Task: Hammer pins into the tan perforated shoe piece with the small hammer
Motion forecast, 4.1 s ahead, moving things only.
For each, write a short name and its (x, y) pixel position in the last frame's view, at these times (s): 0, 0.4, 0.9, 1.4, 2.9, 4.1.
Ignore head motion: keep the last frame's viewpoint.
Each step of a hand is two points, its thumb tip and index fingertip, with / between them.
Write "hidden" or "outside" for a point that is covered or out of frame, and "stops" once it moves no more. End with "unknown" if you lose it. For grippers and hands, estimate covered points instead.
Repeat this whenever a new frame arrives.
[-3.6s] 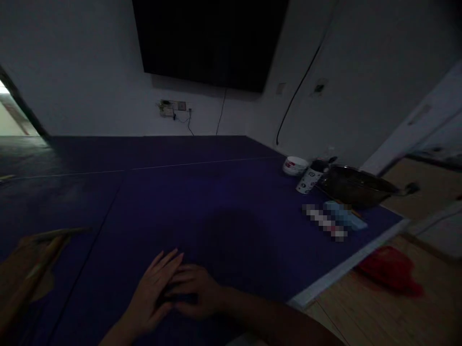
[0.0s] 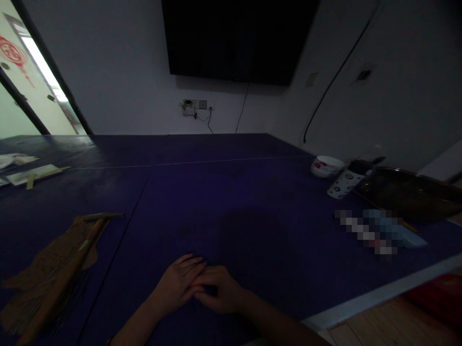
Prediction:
small wooden-handled hammer: (69, 271) (69, 271) (69, 271) (69, 271) (81, 254) (130, 238)
left hand: (202, 292)/(209, 266) (202, 283)/(205, 270) (198, 277)/(206, 267) (197, 276)/(205, 267) (86, 254)/(80, 254) (145, 232)/(140, 238)
right hand: (197, 295)/(192, 295) (195, 301)/(193, 297) (195, 298)/(189, 292) (198, 285)/(203, 295) (203, 277)/(198, 283) (203, 265)/(201, 271)

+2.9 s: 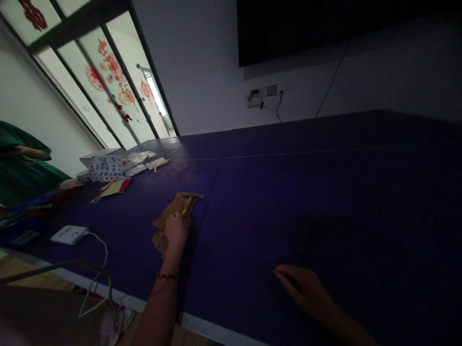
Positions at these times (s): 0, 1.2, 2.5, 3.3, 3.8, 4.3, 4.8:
small wooden-handled hammer: (182, 219) (218, 217) (315, 279) (324, 277) (328, 281) (324, 270) (325, 273)
left hand: (183, 220)/(180, 219) (224, 214)/(220, 218) (313, 287)/(314, 270) (318, 282)/(324, 273) (283, 253)/(286, 242) (182, 224)/(183, 223) (177, 221)/(173, 220)
right hand: (277, 276)/(271, 279) (279, 264)/(275, 269) (293, 241)/(291, 248) (305, 244)/(306, 249) (308, 244)/(310, 249) (312, 244)/(313, 246) (312, 244)/(313, 245)

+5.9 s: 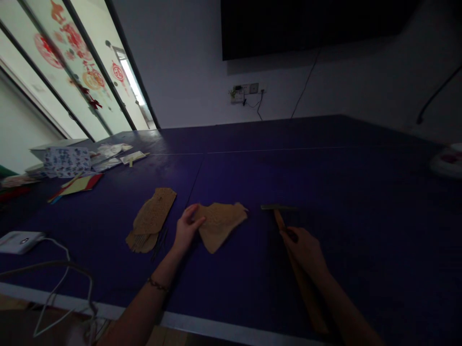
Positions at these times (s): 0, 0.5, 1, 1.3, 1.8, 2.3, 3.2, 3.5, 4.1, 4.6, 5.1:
small wooden-handled hammer: (293, 258) (294, 258) (295, 260) (295, 260) (294, 260) (293, 259) (294, 261) (294, 261) (296, 253) (309, 256) (307, 256)
tan perforated shoe piece: (219, 223) (237, 240) (236, 241) stops
thin dark metal pin: hidden hidden hidden hidden hidden (176, 226) (228, 217) (237, 220) (240, 223) stops
left hand: (204, 218)/(199, 206) (221, 234)/(219, 221) (192, 223)/(189, 221) (161, 238)/(158, 242) (164, 238)/(161, 243) (172, 232)/(172, 235) (226, 214)/(225, 218) (237, 221)/(237, 218) (239, 224)/(241, 227) (241, 225)/(243, 230) (242, 225)/(243, 231)
right hand: (282, 231)/(284, 230) (283, 231)/(283, 231) (282, 231)/(284, 231) (283, 231)/(284, 232) (282, 231)/(284, 231) (281, 232)/(283, 232) (280, 236)/(285, 230) (281, 237)/(285, 239) (282, 232)/(284, 230) (298, 230)/(289, 225) (294, 229)/(286, 226)

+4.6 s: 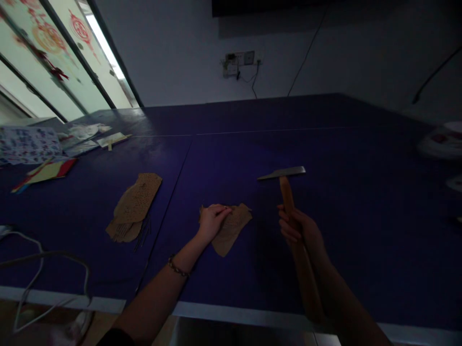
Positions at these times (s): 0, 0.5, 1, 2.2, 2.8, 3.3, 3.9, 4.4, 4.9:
small wooden-handled hammer: (297, 238) (295, 238) (295, 239) (277, 253) (287, 249) (274, 255) stops
right hand: (288, 213)/(279, 209) (284, 213)/(276, 210) (283, 214)/(275, 210) (258, 240)/(251, 235) (261, 229)/(267, 227) (251, 231)/(253, 239) stops

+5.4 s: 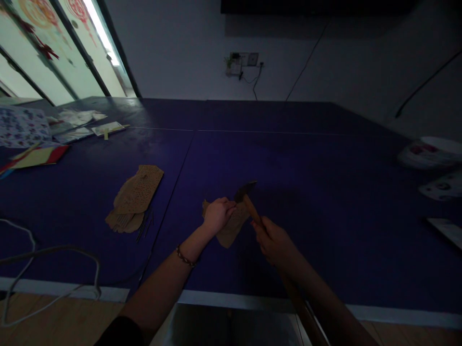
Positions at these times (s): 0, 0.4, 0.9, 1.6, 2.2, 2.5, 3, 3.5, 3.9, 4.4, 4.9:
left hand: (236, 209)/(235, 210) (233, 207)/(235, 208) (227, 209)/(216, 205) (222, 201)/(219, 203) (223, 201)/(219, 204) (223, 201)/(220, 204) (223, 202)/(221, 205) (223, 204)/(220, 206) stops
right hand: (253, 226)/(255, 234) (253, 226)/(256, 235) (253, 228)/(255, 235) (256, 228)/(256, 235) (255, 226)/(255, 234) (258, 226)/(256, 234) (254, 230)/(254, 239) (255, 232)/(255, 241) (256, 229)/(256, 237) (259, 230)/(259, 239) (259, 234)/(257, 241)

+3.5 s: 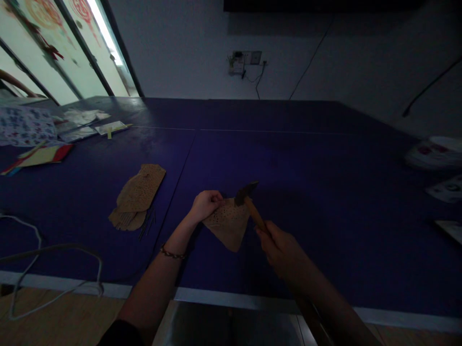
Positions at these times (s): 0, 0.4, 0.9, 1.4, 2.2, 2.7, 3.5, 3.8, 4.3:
small wooden-handled hammer: (277, 251) (277, 245) (277, 246) (278, 248) (274, 252) (275, 248) (264, 236) (266, 236) (275, 250)
tan perforated shoe piece: (230, 221) (230, 222) (230, 222) (231, 223) (232, 225) (234, 225) (235, 229) (237, 231) (237, 220)
left hand: (225, 203)/(222, 205) (226, 206)/(223, 207) (225, 203)/(223, 206) (227, 205)/(224, 207) (229, 206)/(225, 209) (231, 207)/(227, 209) (235, 208)/(230, 211) (237, 209)/(231, 210) (230, 203)/(234, 205)
right hand: (257, 231)/(257, 241) (257, 228)/(257, 237) (261, 230)/(260, 239) (261, 234)/(258, 241) (260, 239)/(256, 244) (257, 235)/(259, 238) (248, 211)/(252, 211) (251, 211)/(254, 211) (265, 236)/(260, 245)

